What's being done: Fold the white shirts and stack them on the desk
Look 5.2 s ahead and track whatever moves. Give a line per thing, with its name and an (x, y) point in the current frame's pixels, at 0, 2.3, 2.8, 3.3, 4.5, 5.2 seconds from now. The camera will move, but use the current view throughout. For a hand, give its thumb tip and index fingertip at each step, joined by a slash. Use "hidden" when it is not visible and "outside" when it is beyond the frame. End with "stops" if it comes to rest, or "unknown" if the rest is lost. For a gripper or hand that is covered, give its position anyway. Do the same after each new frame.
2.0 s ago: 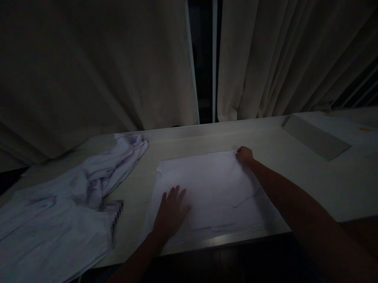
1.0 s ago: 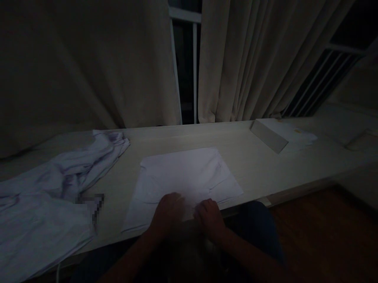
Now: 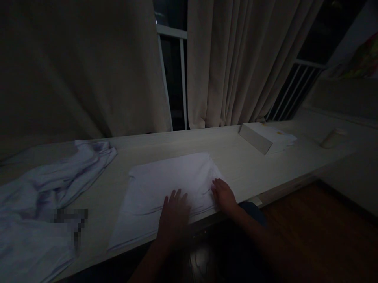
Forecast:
right hand: (213, 189)/(212, 182) (198, 162)/(204, 155) (198, 161)/(204, 155) (198, 159)/(204, 153) (198, 161)/(199, 152) (214, 198)/(210, 181)

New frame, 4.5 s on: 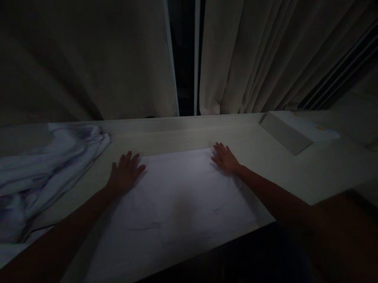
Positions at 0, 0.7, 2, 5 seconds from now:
white shirt: (180, 200) (180, 200) (181, 222) (181, 187)
left hand: (143, 169)/(141, 158) (134, 261)/(135, 229) outside/(98, 263) (119, 192)/(119, 200)
right hand: (213, 161)/(213, 148) (234, 218)/(231, 195) (266, 224)/(254, 211) (238, 182)/(237, 173)

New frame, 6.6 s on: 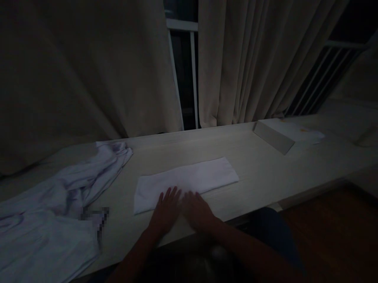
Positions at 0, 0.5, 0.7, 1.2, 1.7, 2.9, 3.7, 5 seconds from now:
left hand: (181, 205)/(183, 191) (183, 205)/(182, 190) (170, 204)/(161, 192) (138, 206)/(130, 206) (133, 209)/(133, 216) (132, 207)/(133, 206) (138, 205)/(140, 195) (229, 201)/(230, 192)
right hand: (183, 212)/(181, 200) (229, 190)/(228, 179) (230, 191)/(228, 180) (156, 180)/(155, 176) (139, 179)/(140, 179) (141, 175)/(141, 173) (139, 197)/(134, 191) (239, 164)/(237, 165)

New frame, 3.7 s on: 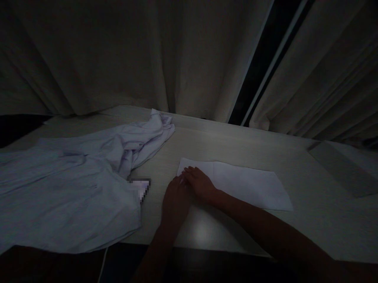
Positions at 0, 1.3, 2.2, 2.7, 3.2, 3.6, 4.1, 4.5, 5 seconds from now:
white shirt: (235, 184) (244, 185) (244, 182) (243, 183) (251, 191) stops
left hand: (186, 190)/(187, 179) (291, 232)/(289, 219) (315, 235)/(306, 211) (316, 236)/(309, 213) (238, 205)/(240, 191) (231, 208)/(233, 192) (232, 210)/(233, 194) (240, 203)/(238, 190) (237, 192)/(239, 179)
right hand: (187, 181)/(182, 172) (300, 187)/(293, 186) (275, 170)/(273, 170) (276, 169)/(276, 168) (247, 210)/(241, 198) (257, 215)/(253, 199) (288, 215)/(285, 201) (272, 206)/(267, 191) (242, 190)/(240, 176)

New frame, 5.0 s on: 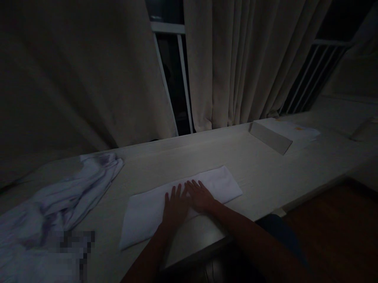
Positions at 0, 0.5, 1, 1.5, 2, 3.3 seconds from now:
left hand: (187, 200)/(187, 187) (176, 196)/(172, 184) (173, 197)/(169, 184) (174, 195)/(168, 183) (148, 213)/(142, 198) (149, 212)/(143, 197)
right hand: (185, 198)/(186, 185) (185, 199)/(186, 184) (180, 201)/(181, 184) (218, 178)/(217, 168) stops

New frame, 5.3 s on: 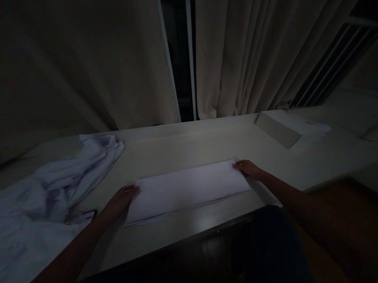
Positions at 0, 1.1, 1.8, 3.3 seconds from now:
left hand: (139, 189)/(136, 188) (150, 223)/(142, 205) (150, 230)/(135, 213) (150, 222)/(153, 204)
right hand: (233, 166)/(234, 166) (129, 205)/(129, 193) (128, 204)/(130, 191) (202, 200)/(201, 184)

